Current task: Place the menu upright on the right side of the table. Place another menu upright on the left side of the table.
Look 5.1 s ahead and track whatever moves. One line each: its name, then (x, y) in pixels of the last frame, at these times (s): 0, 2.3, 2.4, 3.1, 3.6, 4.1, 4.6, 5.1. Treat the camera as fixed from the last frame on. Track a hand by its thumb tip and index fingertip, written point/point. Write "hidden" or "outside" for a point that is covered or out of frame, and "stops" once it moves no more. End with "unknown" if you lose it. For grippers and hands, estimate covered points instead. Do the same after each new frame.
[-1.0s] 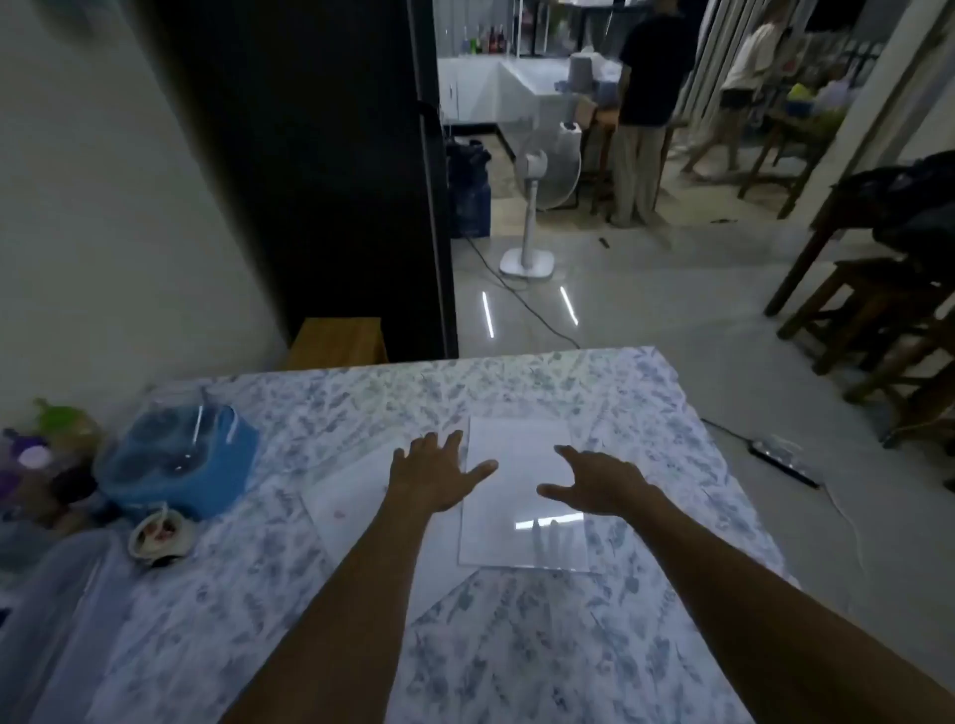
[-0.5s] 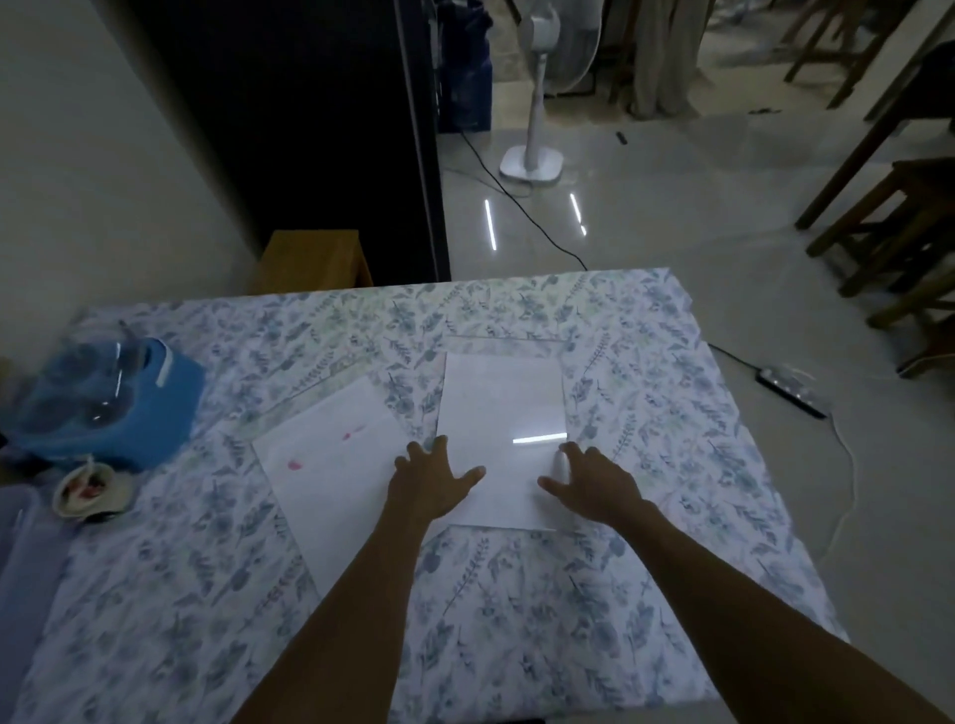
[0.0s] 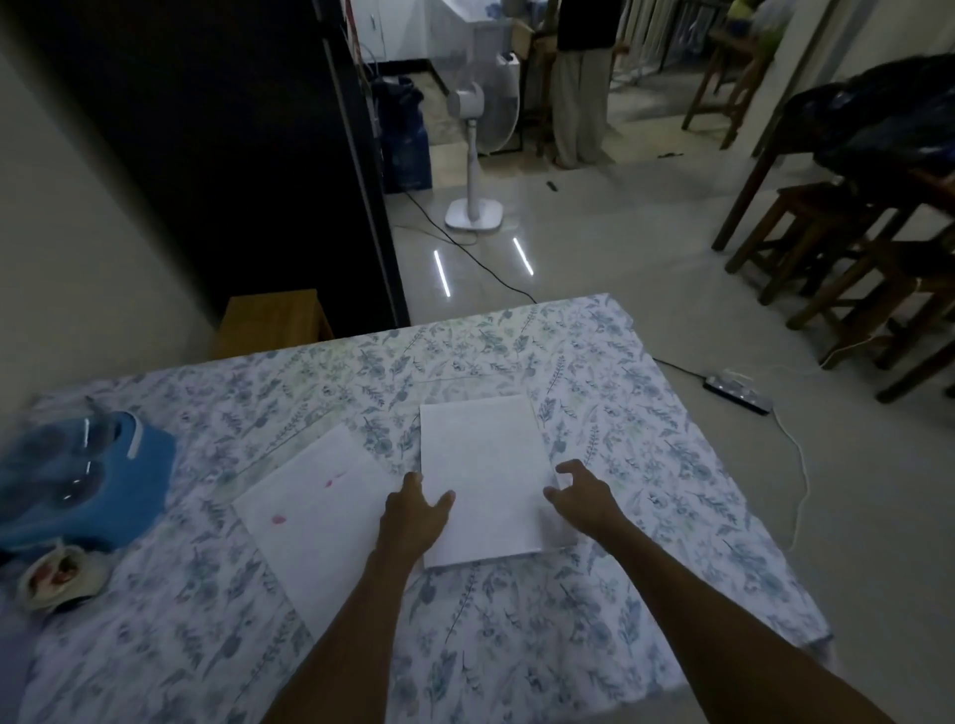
Thai food menu in acrylic stand: (485, 475) (484, 413) (480, 420) (485, 424) (483, 426) (492, 423) stops
left hand: (454, 493)/(423, 484) (420, 389)/(402, 395) (423, 385)/(402, 398) (426, 385)/(408, 391) (358, 436)/(330, 417) (199, 575)/(175, 559) (239, 623)/(222, 613) (303, 591)/(279, 593)
right hand: (548, 489)/(558, 472) (561, 349)/(555, 348) (561, 351)/(555, 349) (571, 357)/(567, 352) (498, 401)/(508, 376) (296, 544)/(307, 510) (328, 577)/(340, 558) (394, 551)/(401, 524)

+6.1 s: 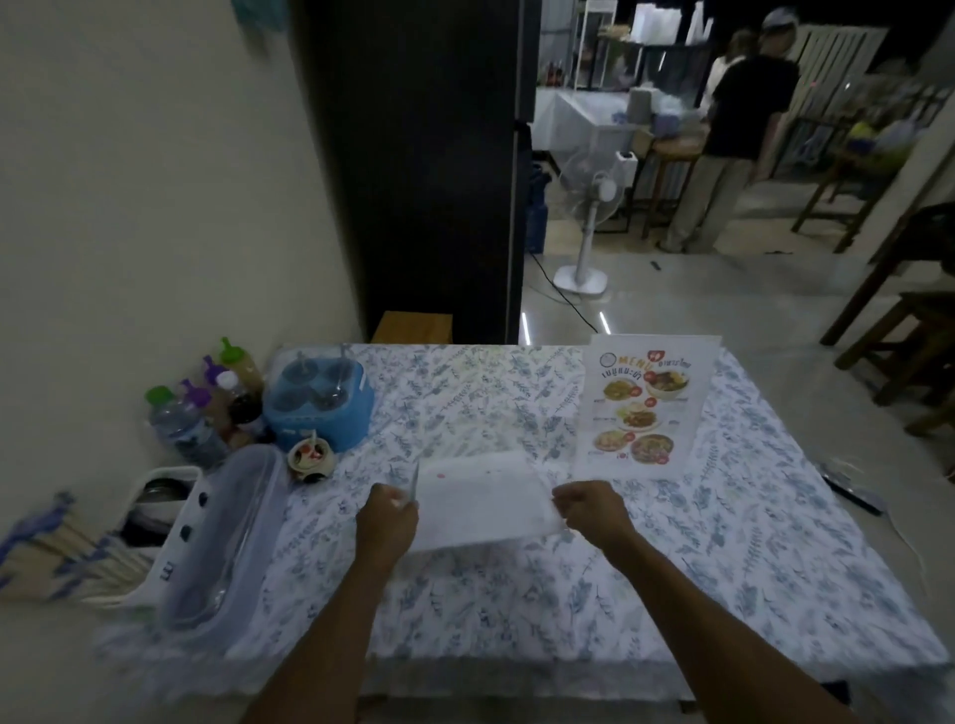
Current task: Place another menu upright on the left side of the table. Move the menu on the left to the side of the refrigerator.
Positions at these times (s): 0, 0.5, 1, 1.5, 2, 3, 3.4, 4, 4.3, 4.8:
Thai food menu in acrylic stand: (643, 411) (643, 411) (643, 411) (643, 411) (643, 411) (643, 411) (639, 406) (699, 368) (714, 351) (693, 326)
Chinese food menu in acrylic stand: (479, 500) (482, 438) (471, 399) (470, 405) (470, 401) (464, 391) stops
left hand: (415, 499)/(404, 494) (415, 444)/(408, 438) (422, 373)/(415, 382) (431, 381)/(420, 373) (446, 382)/(412, 355) (600, 415)/(574, 385) (617, 409)/(594, 394) (683, 361)/(666, 349) (704, 339)/(686, 331) (692, 308)/(673, 304)
right hand: (571, 510)/(551, 500) (545, 434)/(545, 434) (530, 364)/(535, 374) (534, 365)/(532, 372) (562, 375)/(565, 365) (713, 440)/(724, 432) (686, 423)/(692, 409) (751, 381)/(756, 372) (762, 354)/(766, 351) (743, 322)/(747, 319)

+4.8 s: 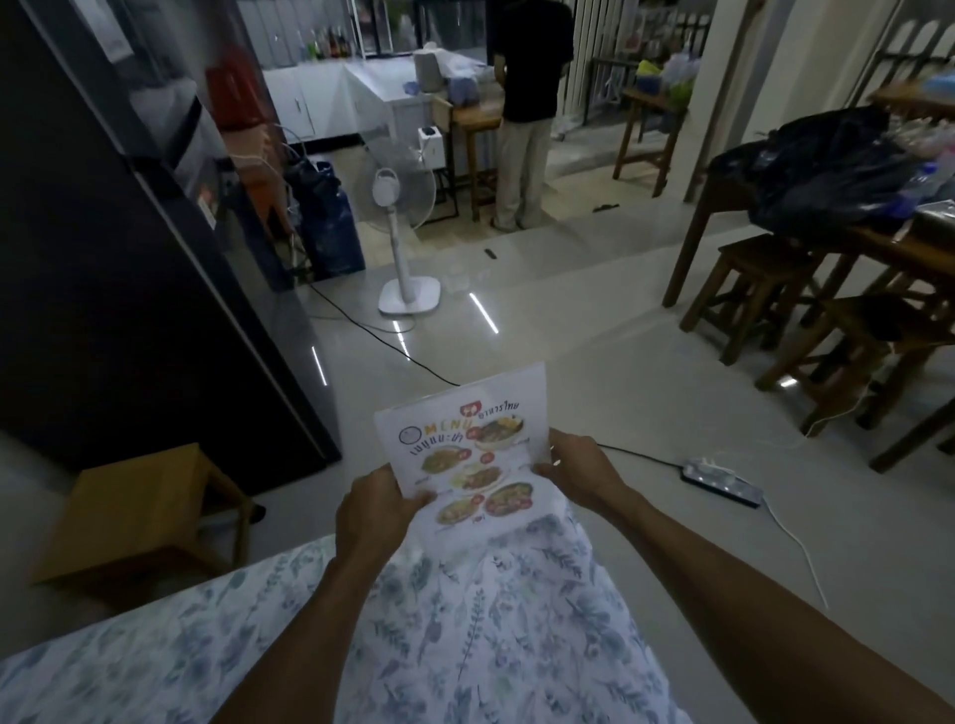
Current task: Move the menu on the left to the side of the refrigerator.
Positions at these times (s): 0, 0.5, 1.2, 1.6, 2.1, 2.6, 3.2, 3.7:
left hand: (436, 486)/(412, 472) (437, 483)/(417, 463) (324, 658)/(274, 625) outside outside outside outside outside
right hand: (531, 465)/(539, 446) (528, 456)/(538, 439) (487, 595)/(505, 554) outside outside outside outside outside

